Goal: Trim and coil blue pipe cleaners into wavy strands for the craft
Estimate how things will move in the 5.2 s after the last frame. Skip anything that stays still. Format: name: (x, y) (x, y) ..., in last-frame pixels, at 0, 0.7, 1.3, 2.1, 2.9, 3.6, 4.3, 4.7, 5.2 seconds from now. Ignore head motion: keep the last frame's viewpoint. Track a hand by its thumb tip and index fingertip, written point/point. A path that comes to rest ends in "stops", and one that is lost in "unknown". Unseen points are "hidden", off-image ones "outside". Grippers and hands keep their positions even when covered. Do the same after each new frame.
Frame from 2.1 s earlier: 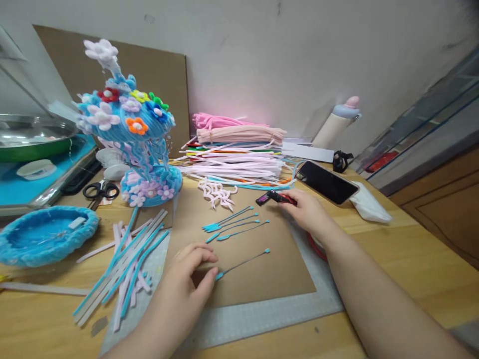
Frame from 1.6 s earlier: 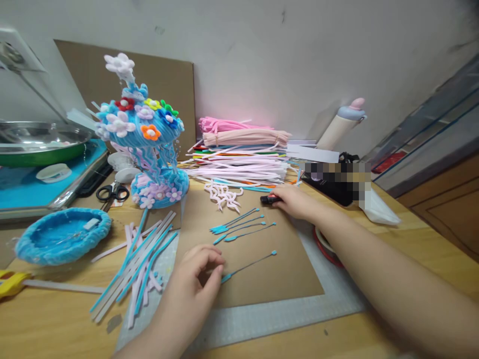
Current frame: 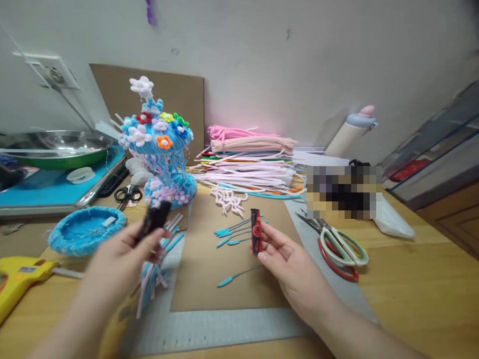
red lighter: (256, 232) (267, 226) (260, 233) (290, 211) (306, 200) (258, 269) (268, 265) stops
black and purple lighter: (153, 221) (116, 179) (124, 178) stops
trimmed blue pipe cleaner: (241, 273) (241, 273) (241, 273) (254, 266) (262, 243) stops
trimmed blue pipe cleaner: (246, 239) (246, 239) (246, 239) (246, 239) (243, 239) (240, 239) (266, 242) stops
left hand: (162, 232)/(162, 228) (126, 185)/(106, 196) (131, 189)/(118, 193) (225, 278)/(225, 288) (229, 237)/(230, 243) (240, 261)/(230, 261) (244, 268)/(238, 280) (244, 273)/(238, 283) (241, 271)/(236, 284)
right hand: (256, 250)/(255, 221) (270, 242)/(268, 218) (262, 252)/(261, 224) (295, 217)/(290, 212) (308, 209)/(301, 196) (246, 271)/(256, 284) (258, 266)/(265, 274) stops

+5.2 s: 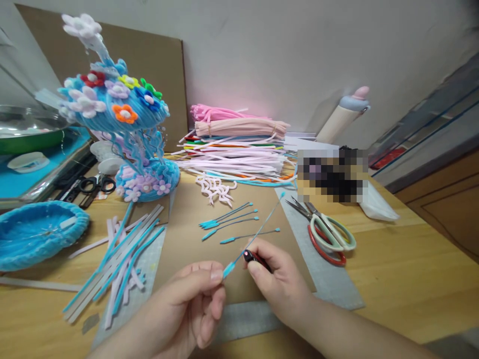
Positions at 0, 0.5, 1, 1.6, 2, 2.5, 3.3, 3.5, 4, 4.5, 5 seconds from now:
red lighter: (257, 260) (253, 261) (249, 260) (258, 250) (303, 241) (318, 231) (328, 225) (326, 225) (326, 224) (342, 213) (334, 214)
trimmed blue pipe cleaner: (256, 235) (251, 229) (254, 237) (253, 237) (242, 225) (249, 242) (252, 240) (252, 240) (251, 230) (250, 229) (244, 226)
left hand: (225, 271)/(219, 286) (222, 269)/(211, 274) (213, 280)/(215, 280) (214, 280)/(215, 280) (208, 254)/(208, 261) (215, 247)/(215, 249) (219, 246)/(219, 248) (223, 251)/(226, 256) (221, 235)/(223, 236) (223, 244)/(226, 248) (221, 240)/(221, 245)
right hand: (248, 263)/(249, 271) (243, 264)/(248, 275) (242, 261)/(243, 274) (252, 250)/(252, 265) (318, 229)/(291, 248) (323, 213)/(305, 230) (335, 206)/(317, 222) (332, 206)/(315, 221) (334, 205)/(315, 221) (348, 199)/(335, 208) (339, 200)/(324, 209)

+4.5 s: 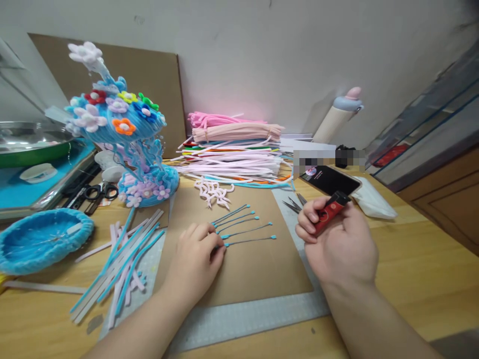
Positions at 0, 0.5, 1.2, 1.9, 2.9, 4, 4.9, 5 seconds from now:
red lighter: (330, 211) (324, 213) (281, 200) (264, 202) stops
trimmed blue pipe cleaner: (249, 240) (246, 235) (237, 232) (220, 237) (210, 245) (210, 259) (218, 257) (218, 257)
trimmed blue pipe cleaner: (247, 230) (241, 228) (237, 225) (221, 233) (213, 239) hidden (227, 246) (227, 246)
trimmed blue pipe cleaner: (237, 223) (237, 223) (234, 222) (219, 230) (214, 236) hidden (226, 241) (226, 241)
trimmed blue pipe cleaner: (233, 219) (233, 219) (233, 219) (218, 228) stops
trimmed blue pipe cleaner: (231, 215) (231, 215) (231, 216) (215, 225) stops
trimmed blue pipe cleaner: (228, 214) (228, 214) (228, 214) (211, 224) (215, 222) stops
left hand: (220, 245)/(224, 249) (219, 242)/(219, 246) (216, 236)/(215, 225) (199, 249)/(198, 240) (196, 246)/(198, 248) (208, 260)/(210, 265) (194, 239)/(197, 236) (198, 244)/(199, 246)
right hand: (337, 198)/(323, 207) (329, 200)/(314, 209) (276, 208)/(278, 193) (271, 208)/(266, 204) (225, 251)/(221, 254) (218, 256)/(216, 258) (272, 207)/(266, 193) (263, 213)/(258, 203)

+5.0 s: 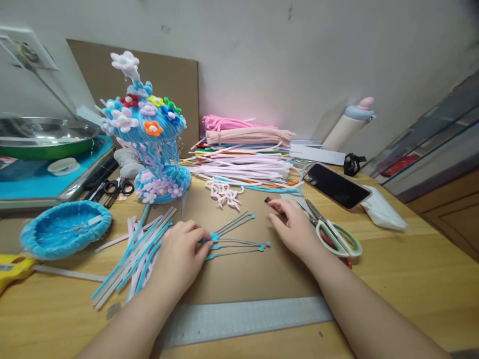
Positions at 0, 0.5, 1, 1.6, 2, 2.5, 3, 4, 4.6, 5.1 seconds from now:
trimmed blue pipe cleaner: (234, 225) (233, 227) (217, 216) (251, 227) (263, 233) (267, 219) (271, 205) (268, 204) (265, 208) (239, 233)
bunch of white pipe cleaners: (134, 260) (134, 260) (134, 260) (134, 260) (134, 260) (134, 260) (142, 244) (201, 265) (239, 234) (222, 217)
left hand: (211, 242)/(211, 243) (210, 239)/(209, 242) (194, 227)/(195, 228) (217, 242)/(208, 244) (233, 258)/(226, 253) (141, 249)/(139, 250) (143, 247)/(139, 257) (211, 276)/(218, 276) (234, 262)/(242, 275) (224, 246)/(228, 255)
right hand: (274, 215)/(268, 206) (264, 222)/(259, 219) (266, 223)/(259, 221) (240, 258)/(233, 251) (243, 259)/(243, 261) (252, 239)/(254, 242) (253, 236)/(255, 236) (252, 233)/(252, 235) (252, 232)/(252, 233) (237, 261)/(234, 265)

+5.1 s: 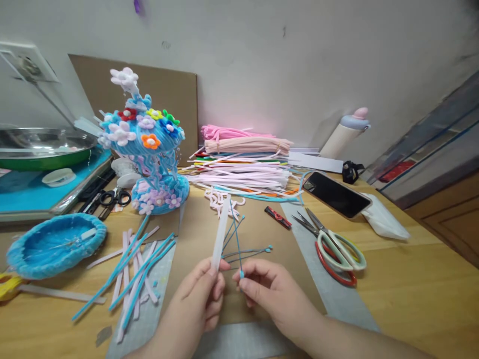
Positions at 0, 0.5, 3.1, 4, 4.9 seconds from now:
trimmed blue pipe cleaner: (239, 248) (244, 244) (228, 250) (233, 253) (238, 257)
bunch of white pipe cleaners: (221, 234) (219, 236) (239, 249) (247, 247) (266, 257)
left hand: (223, 263)/(227, 271) (219, 262)/(217, 271) (243, 288)/(246, 285) (237, 281)/(244, 282) (250, 303)/(259, 305)
right hand: (237, 281)/(234, 283) (239, 280)/(238, 278) (230, 304)/(237, 310) (230, 298)/(240, 300) (258, 260)/(258, 261)

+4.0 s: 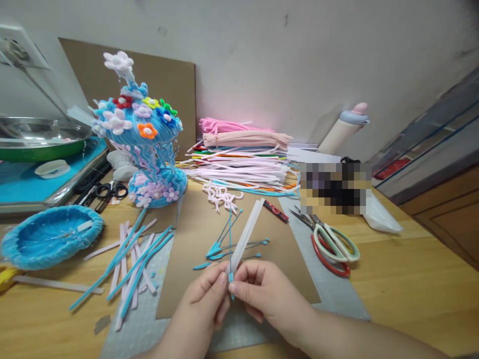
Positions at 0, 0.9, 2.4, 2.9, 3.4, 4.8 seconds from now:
trimmed blue pipe cleaner: (231, 244) (236, 247) (239, 271) (236, 288) (262, 324) (249, 309)
bunch of white pipe cleaners: (245, 237) (263, 245) (255, 240) (257, 248) (317, 353) (310, 315)
left hand: (234, 270)/(241, 272) (247, 291)/(256, 293) (222, 280)/(237, 266) (224, 282)/(237, 277) (233, 344)/(249, 355) (239, 314)/(249, 332)
right hand: (227, 287)/(237, 290) (255, 250)/(255, 252) (252, 278)/(245, 286) (250, 313)/(240, 319) (264, 304)/(269, 304) (252, 297)/(253, 295)

